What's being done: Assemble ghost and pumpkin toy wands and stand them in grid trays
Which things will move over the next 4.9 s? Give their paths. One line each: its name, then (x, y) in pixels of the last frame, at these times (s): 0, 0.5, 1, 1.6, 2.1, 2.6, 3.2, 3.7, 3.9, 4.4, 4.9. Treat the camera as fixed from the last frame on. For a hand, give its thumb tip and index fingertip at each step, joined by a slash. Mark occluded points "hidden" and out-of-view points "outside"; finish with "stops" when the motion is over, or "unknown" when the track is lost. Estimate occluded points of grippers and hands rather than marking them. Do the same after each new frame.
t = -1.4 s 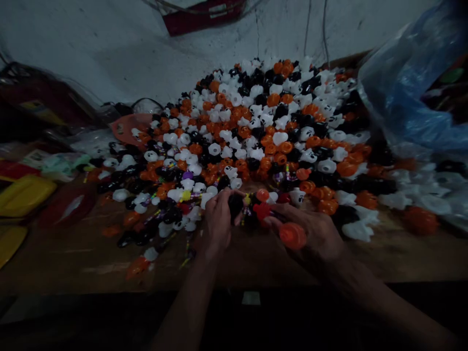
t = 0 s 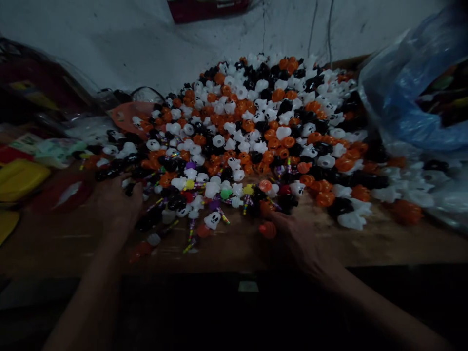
wand with orange ribbed top: (268, 230) (296, 221) (282, 207) (269, 225) (270, 236) (257, 251) (258, 246) (264, 259) (261, 257) (253, 250) (255, 250)
orange pumpkin shell: (266, 208) (261, 207) (255, 206) (253, 228) (263, 236) (250, 254) (246, 249) (245, 248) (244, 248) (242, 248) (247, 253)
left hand: (141, 181)/(130, 173) (275, 220)/(277, 205) (256, 192)/(262, 200) (253, 207)/(261, 225) (264, 214)/(269, 237) (248, 227)/(253, 250) (245, 228)/(250, 247) (259, 249)/(259, 264) (262, 257)/(259, 265) (239, 231)/(245, 246) (246, 238)/(248, 257)
right hand: (276, 231)/(267, 226) (292, 222)/(286, 216) (290, 218)/(278, 211) (287, 234)/(277, 230) (290, 250)/(277, 247) (278, 263)/(263, 258) (274, 251)/(267, 249) (278, 276)/(272, 276) (270, 260)/(273, 276) (262, 249)/(273, 271) (269, 259)/(262, 254)

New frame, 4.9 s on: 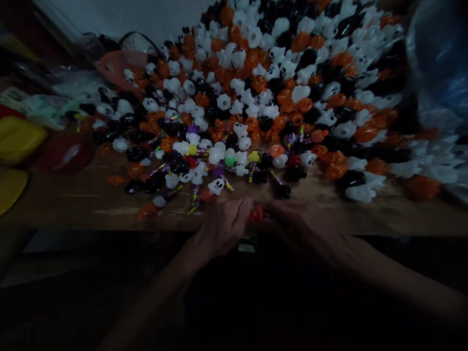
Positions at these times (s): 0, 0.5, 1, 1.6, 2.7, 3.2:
wand with orange ribbed top: (258, 214) (267, 210) (271, 214) (266, 221) (264, 226) hidden
orange pumpkin shell: (250, 215) (250, 212) (254, 215) (258, 221) hidden hidden
left hand: (250, 201)/(251, 219) (248, 194)/(253, 213) (252, 196)/(259, 211) (258, 203)/(260, 220) (264, 210)/(278, 198) (266, 223)/(290, 198)
right hand: (272, 221)/(265, 217) (277, 220)/(273, 207) (279, 227)/(276, 211) (282, 234)/(268, 217) (279, 234)/(272, 234) (275, 229)/(270, 245)

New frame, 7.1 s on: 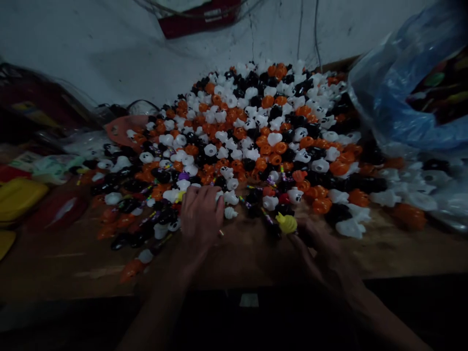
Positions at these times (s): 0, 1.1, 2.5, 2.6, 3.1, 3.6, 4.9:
wand with yellow ribbed top: (287, 223) (250, 240) (257, 260) (254, 262) (256, 253) (256, 256) (258, 274)
white ghost shell: hidden (221, 231) (251, 252) (252, 252) (245, 252) (239, 251) (241, 263)
left hand: (225, 200)/(224, 192) (224, 210)/(230, 221) (249, 228)/(253, 249) (250, 228)/(255, 249) (247, 233)/(253, 245) (238, 223)/(249, 241) (240, 232)/(250, 250)
right hand: (291, 236)/(284, 225) (266, 245)/(254, 236) (272, 267)/(260, 256) (276, 270)/(258, 254) (258, 254)/(260, 269) (267, 252)/(276, 269) (271, 269)/(261, 256)

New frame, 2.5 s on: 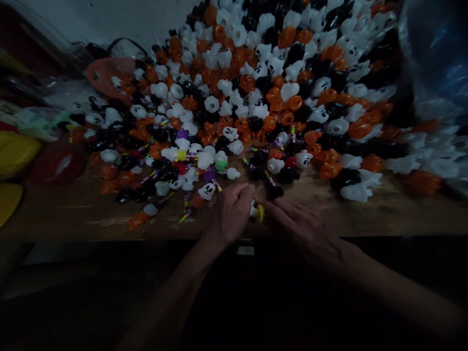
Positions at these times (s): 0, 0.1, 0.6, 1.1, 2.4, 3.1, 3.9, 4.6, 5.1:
wand with yellow ribbed top: (260, 213) (258, 214) (259, 204) (261, 206) (262, 221) (283, 207) (278, 216) (274, 217) (277, 212)
white ghost shell: (253, 209) (254, 209) (248, 207) (241, 206) (243, 217) (245, 217) (246, 227) (250, 222) (244, 218)
left hand: (252, 186)/(255, 206) (253, 187)/(257, 206) (251, 189)/(256, 202) (242, 180)/(252, 199) (243, 190)/(252, 207) (236, 197)/(249, 207) (248, 200)/(254, 216) (246, 200)/(255, 212) (238, 194)/(248, 207)
right hand: (274, 221)/(261, 213) (277, 224)/(260, 211) (261, 209)/(261, 223) (271, 208)/(276, 224) (273, 222)/(264, 212) (264, 213)/(263, 213) (259, 231)/(266, 246) (255, 222)/(262, 228) (256, 216)/(255, 227)

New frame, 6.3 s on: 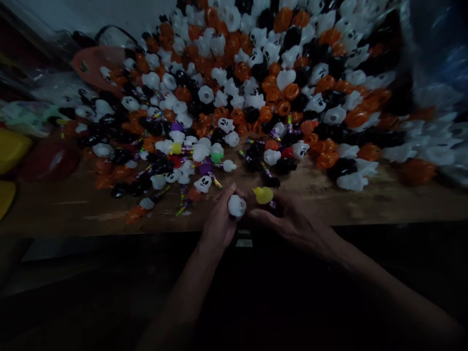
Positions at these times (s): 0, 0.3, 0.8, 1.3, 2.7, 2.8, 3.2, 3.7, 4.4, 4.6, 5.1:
wand with yellow ribbed top: (263, 195) (256, 206) (253, 209) (255, 213) (257, 214) (256, 216) (259, 216) (263, 210) (258, 211) stops
white ghost shell: (236, 206) (231, 205) (234, 207) (239, 210) (242, 212) (241, 212) (247, 216) (247, 214) (248, 213) (246, 213) (245, 210)
left hand: (238, 184)/(243, 197) (229, 182)/(236, 196) (230, 184)/(240, 197) (233, 187)/(244, 199) (237, 189)/(248, 202) (237, 188)/(246, 203) (241, 191)/(251, 209) (246, 191)/(252, 208) (249, 191)/(253, 206) (247, 191)/(251, 208) (245, 188)/(249, 206)
right hand: (256, 213)/(259, 212) (265, 219)/(261, 222) (259, 218)/(262, 216) (257, 225)/(256, 207) (263, 220)/(260, 217) (263, 222)/(258, 217) (265, 222)/(262, 221) (266, 218)/(267, 214) (264, 222)/(254, 200) (269, 221)/(252, 199) (261, 222)/(250, 199)

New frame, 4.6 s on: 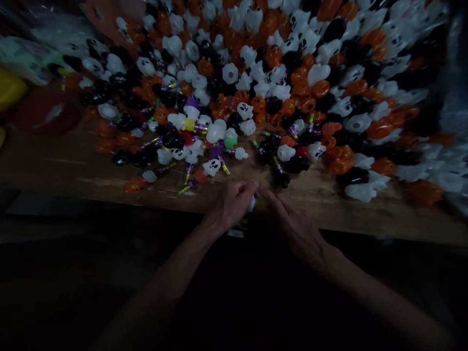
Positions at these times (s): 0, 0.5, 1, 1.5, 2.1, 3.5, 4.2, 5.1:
wand with yellow ribbed top: (264, 203) (262, 202) (261, 206) (260, 206) (261, 200) (257, 197) (274, 194) (278, 193)
white ghost shell: (252, 203) (252, 200) (252, 202) (250, 200) (252, 200) (252, 200) (258, 194) (253, 194)
left hand: (258, 181)/(257, 199) (256, 178)/(256, 197) (255, 179)/(255, 198) (253, 177)/(255, 197) (256, 176)/(257, 194) (249, 180)/(255, 194) (261, 180)/(267, 183) (252, 184)/(264, 182)
right hand: (272, 215)/(260, 191) (266, 214)/(259, 190) (271, 213)/(261, 197) (271, 213)/(265, 212) (278, 209)/(264, 201) (262, 196)/(271, 216) (286, 200)/(275, 194) (288, 204)/(277, 192)

